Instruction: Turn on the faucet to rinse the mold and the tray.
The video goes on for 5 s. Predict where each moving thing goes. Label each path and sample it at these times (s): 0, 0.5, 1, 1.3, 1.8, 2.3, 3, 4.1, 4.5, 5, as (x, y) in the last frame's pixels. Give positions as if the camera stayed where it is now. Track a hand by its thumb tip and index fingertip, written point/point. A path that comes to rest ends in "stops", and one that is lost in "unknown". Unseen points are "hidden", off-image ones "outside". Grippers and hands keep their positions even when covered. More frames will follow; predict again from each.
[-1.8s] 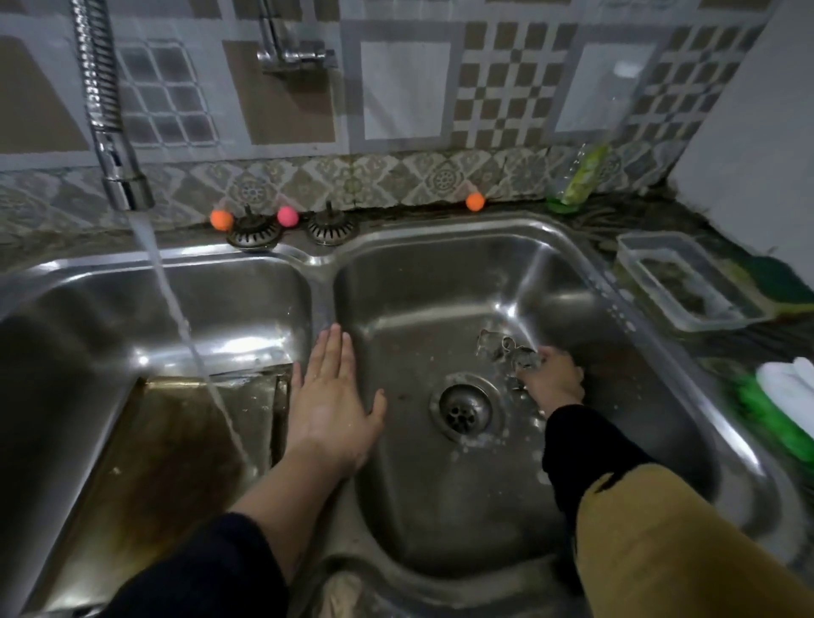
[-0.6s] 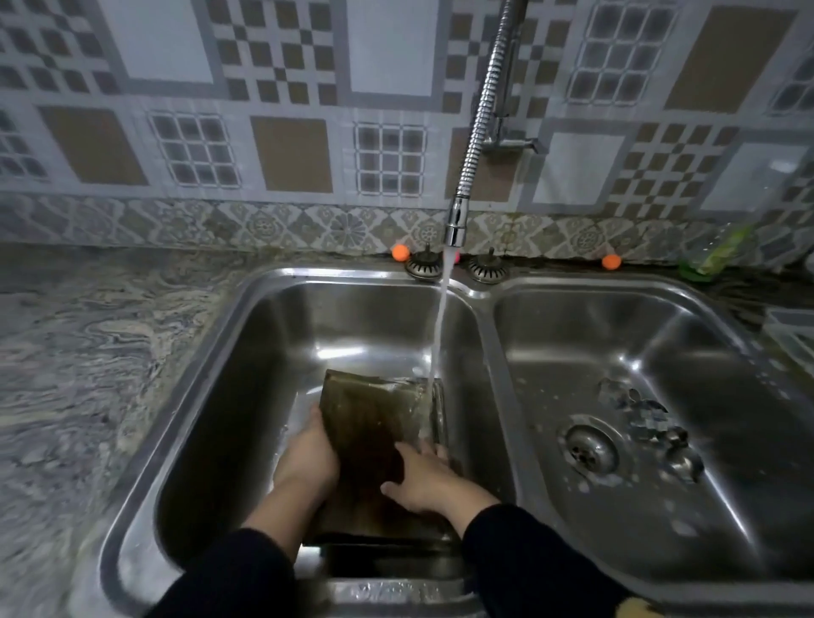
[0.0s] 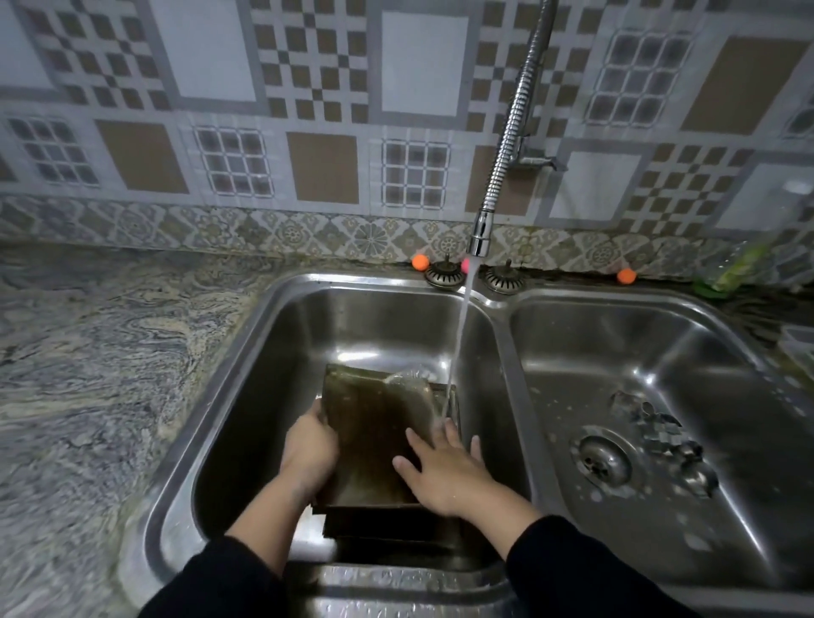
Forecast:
stained metal baking tray: (382, 440) (420, 418) (426, 365) (423, 383) (454, 404) (495, 372) (616, 310) (584, 463) (593, 454) (593, 454)
stained metal baking tray: hidden (377, 451) (377, 451) (377, 451) (377, 451) (377, 451) (377, 451) (377, 451) (377, 451) (401, 457)
left hand: (332, 410)/(344, 398) (355, 394)/(361, 364) (410, 373)/(399, 326) (471, 395)/(471, 347) (428, 295)/(420, 271) (462, 371)/(437, 342) (572, 298)/(588, 231) (563, 415)/(526, 365) (555, 410)/(532, 371) (367, 442)/(356, 420)
right hand: (399, 456)/(409, 426) (378, 383)/(370, 358) (406, 282)/(444, 261) (468, 284)/(480, 280) (498, 287)/(486, 291) (560, 292)/(552, 273) (589, 309)/(582, 300) (593, 464)/(621, 440) (546, 402)/(542, 379) (422, 477)/(429, 433)

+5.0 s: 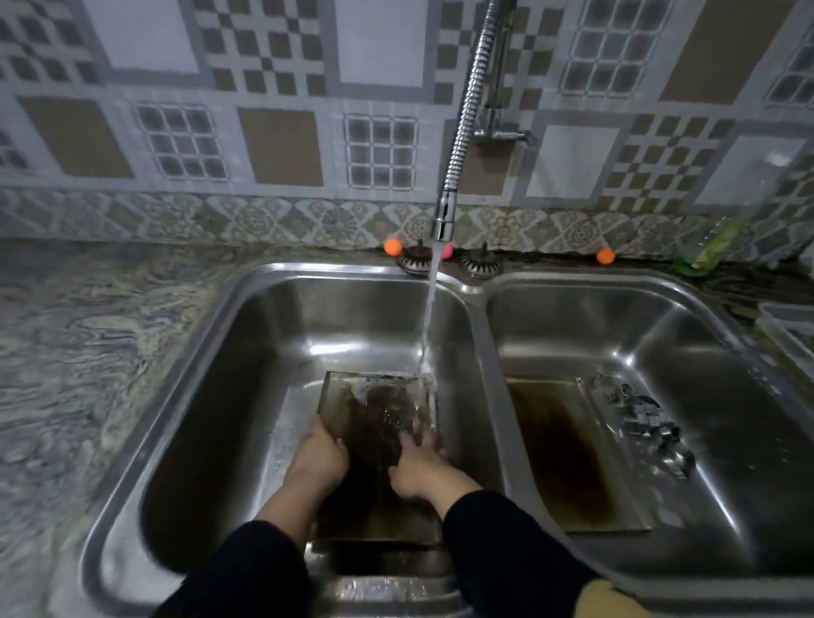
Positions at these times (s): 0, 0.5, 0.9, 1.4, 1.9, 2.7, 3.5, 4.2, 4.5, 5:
stained metal baking tray: (375, 452) (361, 427) (384, 413) (392, 383) (393, 406) (456, 343) (646, 302) (624, 468) (593, 452) (581, 439)
left hand: (338, 440)/(327, 417) (321, 399)/(326, 376) (327, 389)/(336, 360) (353, 368)/(331, 328) (451, 366)/(452, 319) (449, 384)/(420, 346) (566, 317)/(559, 249) (529, 411)/(498, 360) (525, 408)/(497, 356) (523, 398)/(497, 356)
right hand: (396, 474)/(404, 427) (374, 453)/(393, 424) (343, 373)/(345, 343) (366, 325)/(386, 291) (453, 288)/(445, 280) (522, 257)/(520, 241) (599, 300)/(618, 281) (608, 458)/(632, 424) (575, 453)/(608, 416) (561, 426)/(584, 388)

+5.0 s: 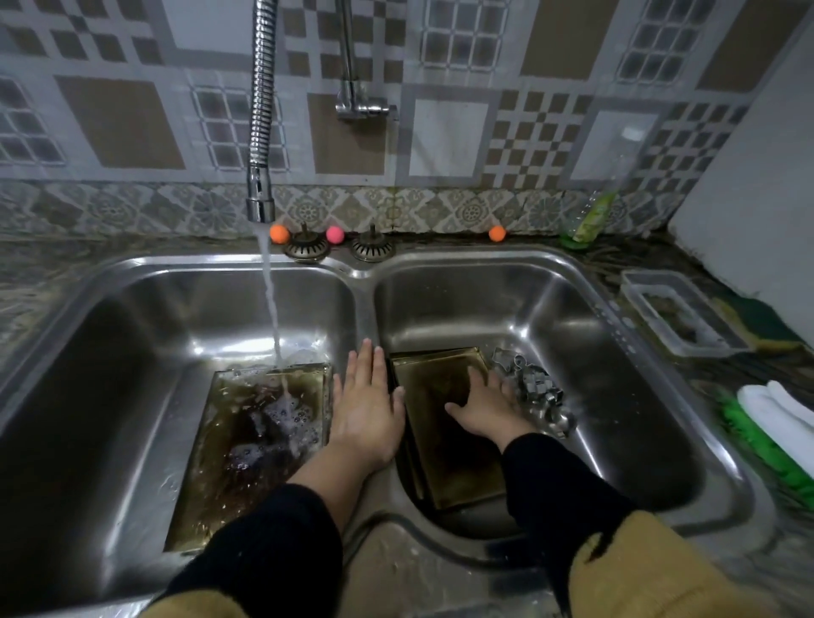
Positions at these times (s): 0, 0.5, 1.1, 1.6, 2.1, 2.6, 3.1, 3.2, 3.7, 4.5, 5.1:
stained metal baking tray: (252, 449) (281, 451) (283, 438) (240, 400) (251, 398) (269, 354) (265, 414) (279, 406) (280, 305) (453, 284) (483, 418)
left hand: (397, 380)/(374, 339) (244, 440)/(210, 411) (211, 415)/(213, 402) (161, 385)/(158, 358) (155, 399)/(179, 374) (258, 391)/(238, 329) (285, 281)/(284, 243) (256, 278)/(249, 247) (287, 366)/(269, 317) (410, 329)/(395, 254) (411, 397)/(377, 346)
right hand: (447, 402)/(472, 363) (275, 404)/(288, 370) (274, 457)/(314, 426) (224, 407)/(244, 376) (217, 412)/(210, 382) (255, 260)/(292, 227) (310, 281)/(299, 266) (317, 278)/(304, 262) (366, 210)/(371, 194) (478, 283)/(507, 257) (496, 410)/(528, 377)

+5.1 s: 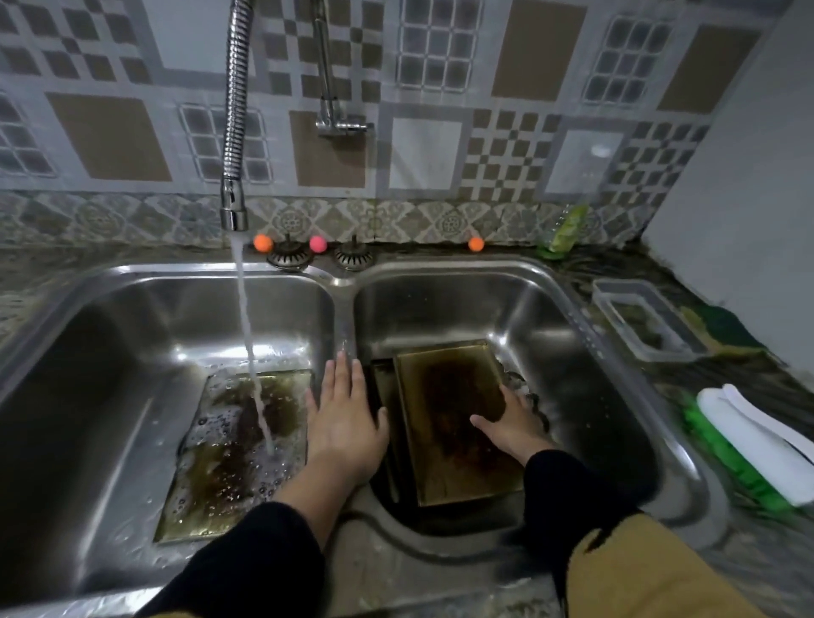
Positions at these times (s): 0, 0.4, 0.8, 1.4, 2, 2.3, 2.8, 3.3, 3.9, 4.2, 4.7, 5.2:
stained metal baking tray: (455, 420) (437, 424) (400, 417) stops
stained metal baking tray: (239, 452) (239, 452) (239, 452) (249, 452) (244, 445) (256, 435) (251, 418) (210, 385) (225, 387) (277, 333) (345, 222) (454, 338)
left hand: (384, 399)/(353, 351) (383, 395)/(353, 347) (373, 385)/(355, 348) (229, 445)/(214, 412) (245, 433)/(227, 414) (271, 408)/(271, 390) (219, 369)/(204, 341) (154, 346)/(148, 310) (265, 299)/(267, 264) (220, 334)/(211, 317) (332, 295)/(326, 224) (402, 327)/(396, 285)
right hand: (471, 414)/(503, 382) (453, 424)/(478, 386) (405, 387)/(420, 351) (274, 446)/(301, 418) (262, 401)/(274, 374) (278, 371)/(295, 341) (269, 344)/(294, 314) (203, 325)/(254, 286) (274, 270)/(268, 285) (315, 229)/(320, 222) (421, 100)/(409, 137) (492, 340)/(515, 319)

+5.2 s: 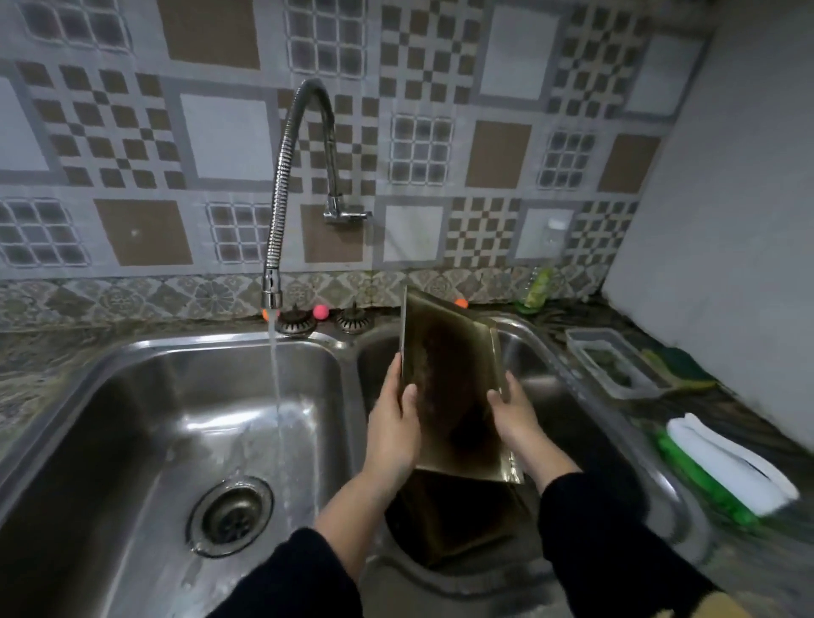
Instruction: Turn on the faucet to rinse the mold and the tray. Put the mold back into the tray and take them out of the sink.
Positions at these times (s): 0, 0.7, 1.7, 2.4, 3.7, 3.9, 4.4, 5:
stained metal baking tray: (455, 389) (449, 476) hidden (439, 460) stops
bunch of metal cookie molds: (513, 443) (513, 443) hidden hidden (509, 427) (504, 434) (517, 435) (463, 462)
flexible chrome faucet spout: (281, 185) (281, 185) (277, 148) (275, 183) hidden hidden hidden (369, 247)
left hand: (413, 382)/(405, 346) (395, 442)/(367, 406) (281, 230)/(269, 177) (290, 283)/(275, 245) (500, 415)/(497, 409) (497, 423)/(500, 417) (503, 423)/(510, 426) (445, 458)/(438, 459)
right hand: (488, 389)/(505, 369) (464, 474)/(491, 427) (373, 197)/(368, 207) (369, 240)/(379, 243) (515, 459)/(510, 431) (513, 456)/(505, 436) (534, 438)/(525, 435) (484, 465)/(473, 465)

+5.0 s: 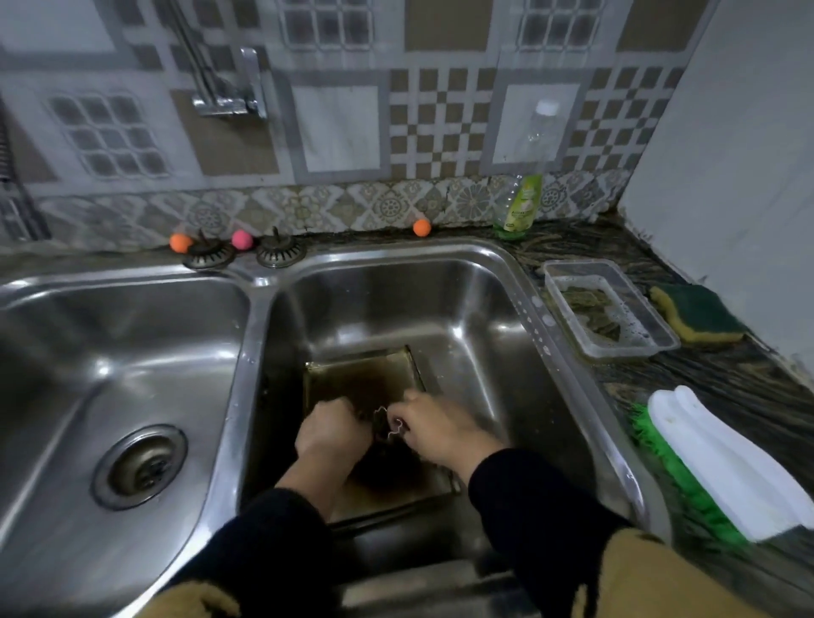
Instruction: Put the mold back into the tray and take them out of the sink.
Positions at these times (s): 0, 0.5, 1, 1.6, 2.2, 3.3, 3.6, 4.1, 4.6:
stained metal baking tray: (375, 433) (375, 433) (376, 434) (382, 416) (377, 293) (339, 19) (308, 12) (328, 199) (290, 448)
bunch of metal cookie molds: (384, 424) (379, 426) (369, 424) (377, 408) (371, 308) (349, 91) (318, 86) (308, 232) (266, 474)
left hand: (364, 419)/(359, 417) (369, 415)/(341, 405) (367, 412)/(290, 408) (381, 394)/(306, 375) (375, 302)/(315, 256) (340, 86)/(215, 17) (301, 86)/(179, 13) (302, 232)/(215, 144) (253, 494)/(187, 394)
right hand: (407, 429)/(396, 428) (394, 441)/(378, 412) (394, 401)/(424, 380) (400, 396)/(408, 366) (409, 290)/(414, 249) (409, 40)/outside (380, 39)/outside (370, 211)/(388, 128) (327, 457)/(345, 390)

